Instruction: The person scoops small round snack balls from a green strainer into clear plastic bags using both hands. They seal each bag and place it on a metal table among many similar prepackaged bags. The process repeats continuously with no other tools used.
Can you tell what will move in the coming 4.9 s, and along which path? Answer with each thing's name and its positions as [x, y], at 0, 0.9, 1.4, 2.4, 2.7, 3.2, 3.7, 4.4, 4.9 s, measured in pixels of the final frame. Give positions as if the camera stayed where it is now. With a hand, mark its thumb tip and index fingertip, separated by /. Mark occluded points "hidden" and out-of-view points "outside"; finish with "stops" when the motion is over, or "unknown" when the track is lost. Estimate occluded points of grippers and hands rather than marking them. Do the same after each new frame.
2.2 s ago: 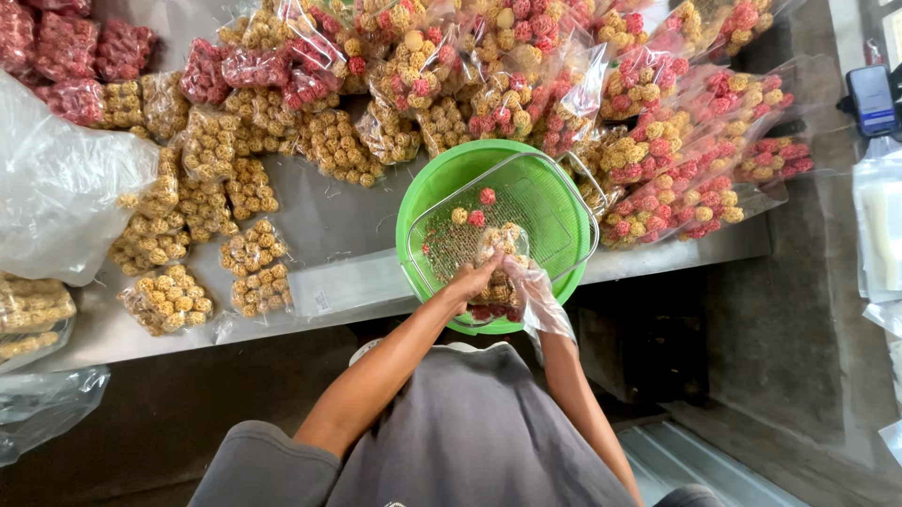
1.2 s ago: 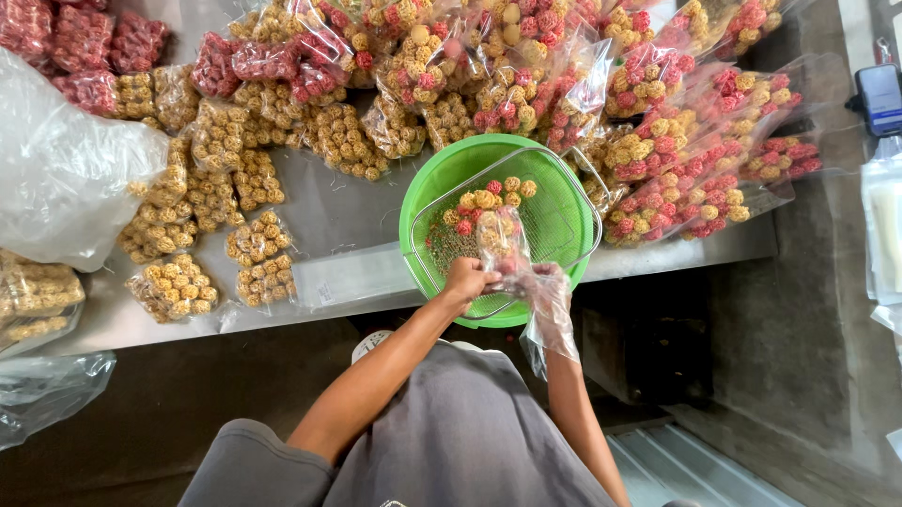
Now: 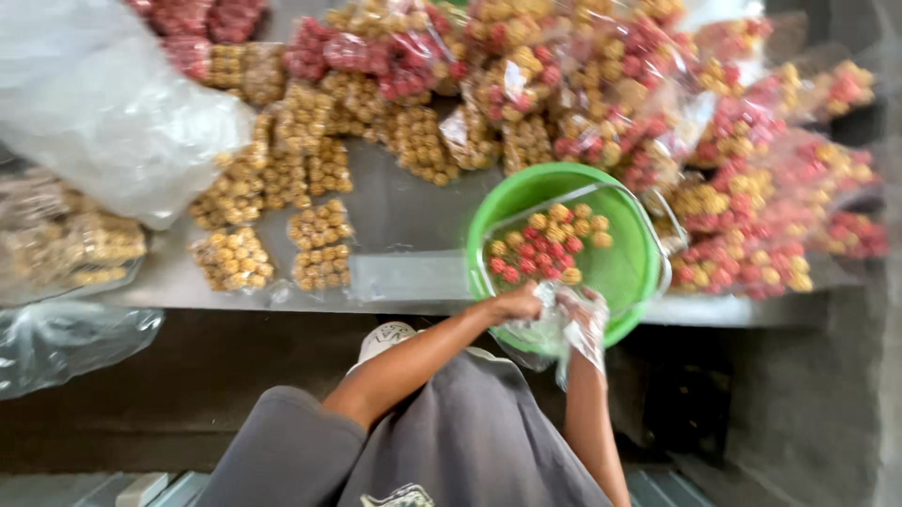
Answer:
packet of red snack balls: [307, 49] [307, 49] [307, 49] [302, 65] [427, 193] [475, 368] [506, 335] [555, 284] [530, 312]
packet of golden snack balls: [352, 96] [352, 96] [352, 96] [403, 199] [449, 246] [513, 346] [576, 359] [552, 313] [546, 317]
left hand: [539, 314]/[540, 309] outside [291, 142]/[289, 141] [302, 75]/[285, 53] [428, 179]/[434, 172] [523, 306]/[543, 309] [556, 352]/[570, 322] [543, 310]/[546, 304] [532, 307]/[539, 303]
right hand: [565, 290]/[581, 283] [496, 228]/[504, 222] [325, 140]/[343, 144] [411, 193]/[426, 188] [469, 247]/[464, 221] [547, 333]/[538, 306] [591, 341]/[568, 306] [563, 319]/[551, 312] [558, 308]/[544, 303]

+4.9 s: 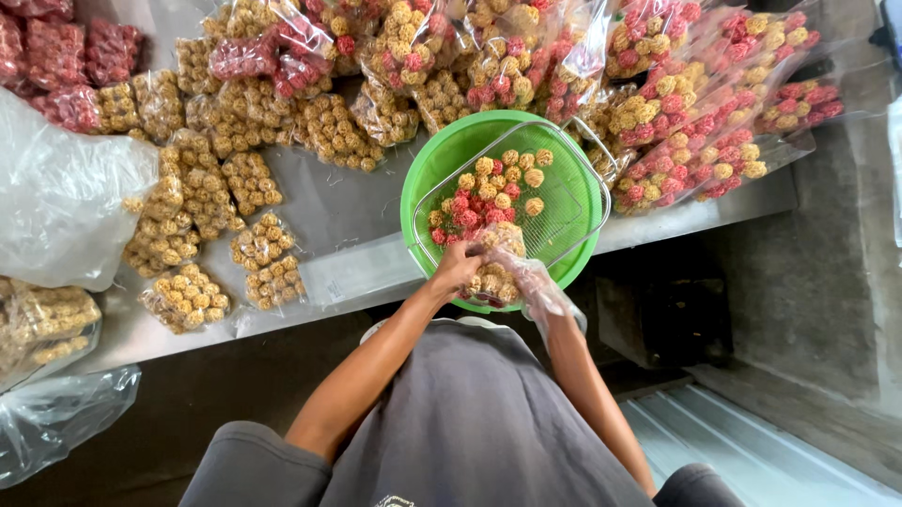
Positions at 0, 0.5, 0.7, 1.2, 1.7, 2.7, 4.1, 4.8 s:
packet of red snack balls: [480, 266] [469, 296] [471, 297] [308, 208] [291, 197] stops
packet of golden snack balls: [495, 266] [487, 277] [486, 280] [333, 208] [267, 167] stops
clear plastic packaging bag: hidden hidden hidden hidden [367, 274] [420, 224] [502, 222] [481, 195]
left hand: [486, 261]/[492, 255] [484, 265]/[486, 255] [483, 265]/[484, 248] [311, 218]/[302, 209] [313, 272]/[307, 262] [360, 206]/[359, 186] [456, 210]/[477, 196] [452, 193]/[461, 152]
right hand: [502, 255]/[491, 254] [500, 245]/[492, 246] [501, 242]/[502, 240] [519, 253]/[522, 249] [484, 258]/[487, 254] [394, 208]/[388, 188] [481, 181]/[492, 167] [485, 188]/[484, 179]

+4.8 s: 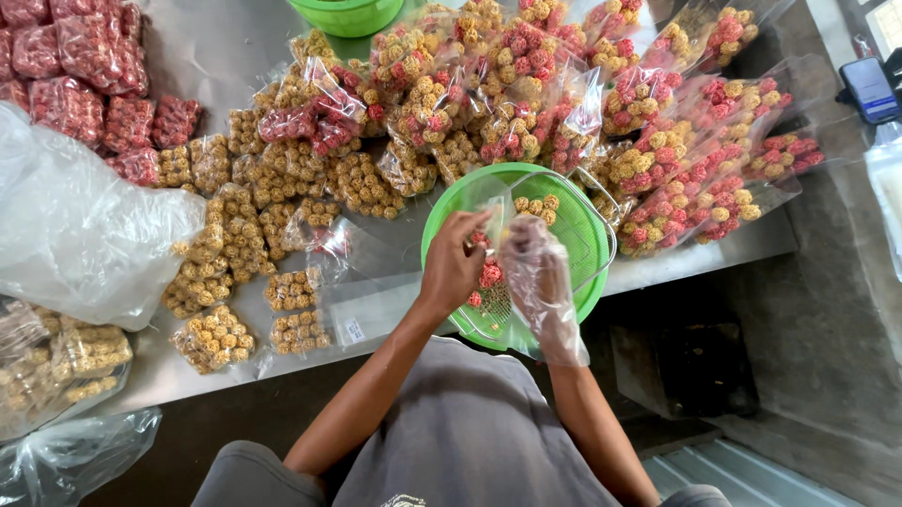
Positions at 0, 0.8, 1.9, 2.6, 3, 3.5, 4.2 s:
clear plastic packaging bag: [505, 246] [533, 282] [489, 273] [503, 276] [482, 233] [476, 267] [490, 263]
loose red and golden snack balls: [505, 246] [505, 246] [505, 246] [505, 246] [505, 246] [505, 246] [506, 265]
left hand: [481, 243]/[490, 208] [537, 337]/[575, 306] [457, 295]/[476, 244] [485, 286]/[490, 235] [476, 264]/[488, 202] [486, 288]/[464, 215] [474, 286]/[475, 232]
right hand: [511, 239]/[510, 231] [488, 265]/[493, 259] [516, 265]/[512, 247] [548, 254]/[530, 233] [466, 270]/[479, 239] [493, 315]/[489, 282] [499, 242]/[511, 221]

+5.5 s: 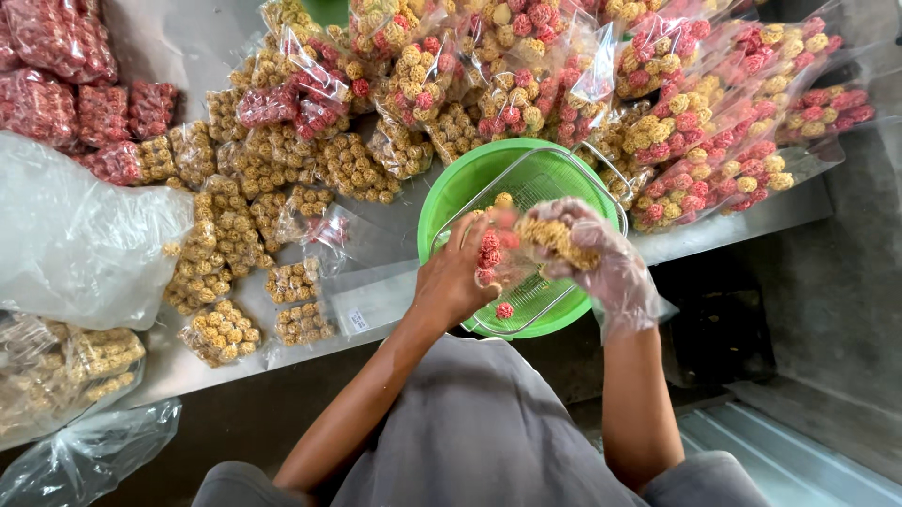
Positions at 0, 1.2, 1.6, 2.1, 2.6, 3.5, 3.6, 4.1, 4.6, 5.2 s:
clear plastic packaging bag: [499, 249] [489, 240] [501, 245] [504, 237] [500, 242] [505, 248] [506, 245] [485, 211] [515, 221] [523, 218]
loose red and golden snack balls: [550, 239] [501, 260] [509, 239] [506, 244] [499, 242] [508, 254] [508, 252] [481, 221] [513, 223] [527, 221]
left hand: [497, 293]/[481, 215] [467, 267]/[470, 203] [497, 275]/[489, 209] [470, 268]/[491, 234] [472, 266]/[476, 221] [496, 273]/[494, 217] [485, 262]/[488, 210] [486, 233]/[491, 167] [491, 243]/[493, 185] [511, 247]/[516, 182]
right hand: [564, 232]/[548, 218] [513, 260]/[503, 250] [506, 245]/[514, 205] [499, 275]/[525, 236] [480, 290]/[490, 267] [509, 243]/[504, 219] [542, 221]/[535, 213] [470, 259]/[467, 234] [494, 292]/[485, 267] [531, 216]/[535, 187]

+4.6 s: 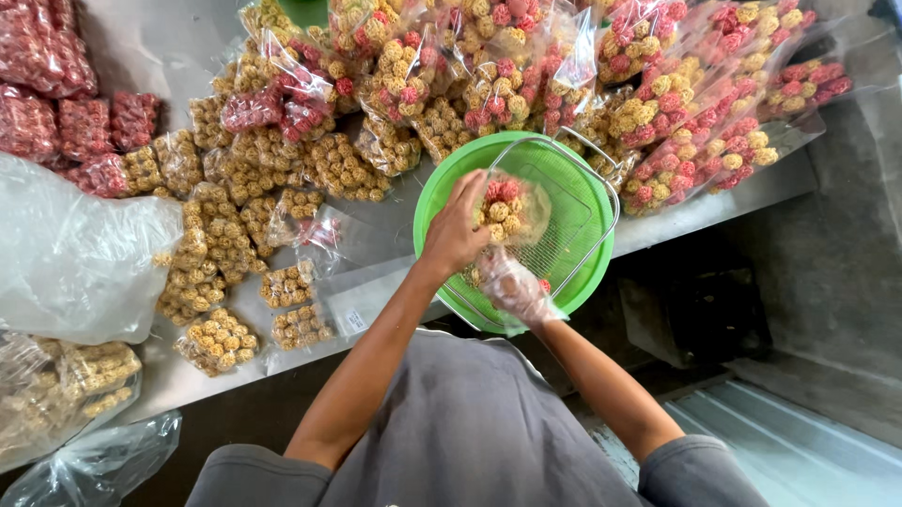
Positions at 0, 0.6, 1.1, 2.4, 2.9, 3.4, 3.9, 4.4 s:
clear plastic packaging bag: [505, 210] [512, 206] [532, 200] [518, 228] [522, 201] [527, 231] [514, 218] outside
loose red and golden snack balls: [500, 210] [511, 205] [532, 194] [515, 227] [522, 198] [525, 229] [509, 216] [634, 2]
left hand: [481, 233]/[482, 174] [501, 236]/[504, 170] [528, 207]/[538, 138] [500, 238]/[517, 196] [523, 223]/[539, 176] [510, 244]/[519, 199] [511, 224]/[514, 184] [431, 251]/[426, 234]
right hand: [487, 284]/[478, 259] [520, 204]/[523, 175] [494, 257]/[494, 243] [531, 211]/[531, 197] [506, 270]/[507, 265] [530, 277]/[518, 263] [514, 260]/[524, 255] outside

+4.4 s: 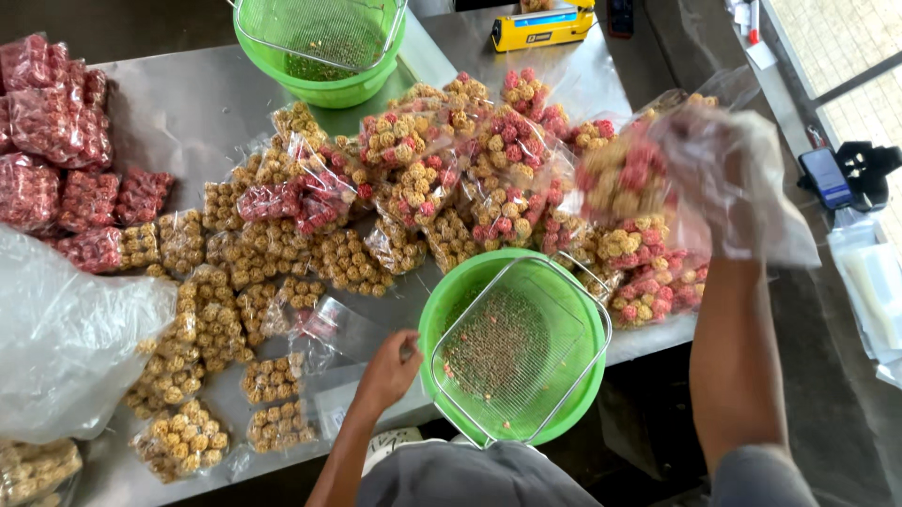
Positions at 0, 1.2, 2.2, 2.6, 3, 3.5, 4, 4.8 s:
packet of red snack balls: [320, 325] [288, 321] [274, 314] [466, 355] [542, 367] [546, 357] [538, 337] [491, 339]
packet of golden snack balls: [297, 297] [297, 297] [281, 278] [497, 331] [549, 349] [541, 340] [521, 345] [496, 321]
clear plastic packaging bag: [630, 172] [506, 161] hidden hidden hidden hidden hidden hidden
left hand: [420, 352]/[415, 334] [317, 339]/[308, 342] [299, 313]/[294, 311] [452, 349]/[455, 330] [513, 342]/[490, 306] [530, 356]/[527, 329] [531, 326]/[529, 321] [498, 355]/[484, 290]
right hand: [707, 97]/[670, 83] [525, 202]/[529, 199] [388, 343]/[384, 333] [531, 313]/[498, 313] [541, 354]/[541, 335] [531, 363]/[539, 333] [545, 332]/[552, 325] [521, 317]/[527, 300]

